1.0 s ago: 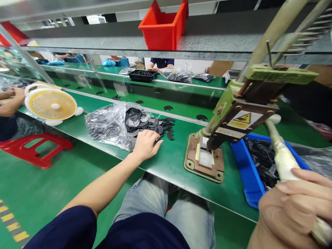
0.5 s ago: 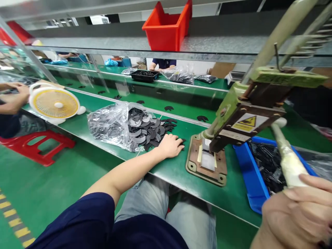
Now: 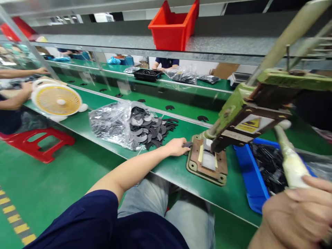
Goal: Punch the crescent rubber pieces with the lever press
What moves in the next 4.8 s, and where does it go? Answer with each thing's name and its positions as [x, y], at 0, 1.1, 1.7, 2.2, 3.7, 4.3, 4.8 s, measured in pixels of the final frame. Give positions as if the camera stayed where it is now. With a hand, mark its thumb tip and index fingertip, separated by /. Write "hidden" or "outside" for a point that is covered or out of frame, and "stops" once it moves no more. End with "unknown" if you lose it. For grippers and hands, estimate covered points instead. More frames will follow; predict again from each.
cream press lever handle: [294, 166] [300, 176] [295, 171] [298, 171] [302, 176] [300, 175] [299, 175]
black crescent rubber piece: [188, 145] [205, 146] [207, 151] hidden hidden hidden hidden
left hand: [189, 149]/[185, 146] [211, 150]/[205, 152] [206, 151]/[205, 154] [171, 118]/[172, 115] [206, 149]/[198, 149] [208, 151]/[201, 150] [209, 150]/[200, 148]
right hand: [318, 221]/[300, 211] [312, 210]/[296, 216] [306, 206]/[298, 215] [309, 208]/[298, 217] [310, 210]/[297, 216] [315, 211]/[299, 216] [315, 212]/[298, 217]

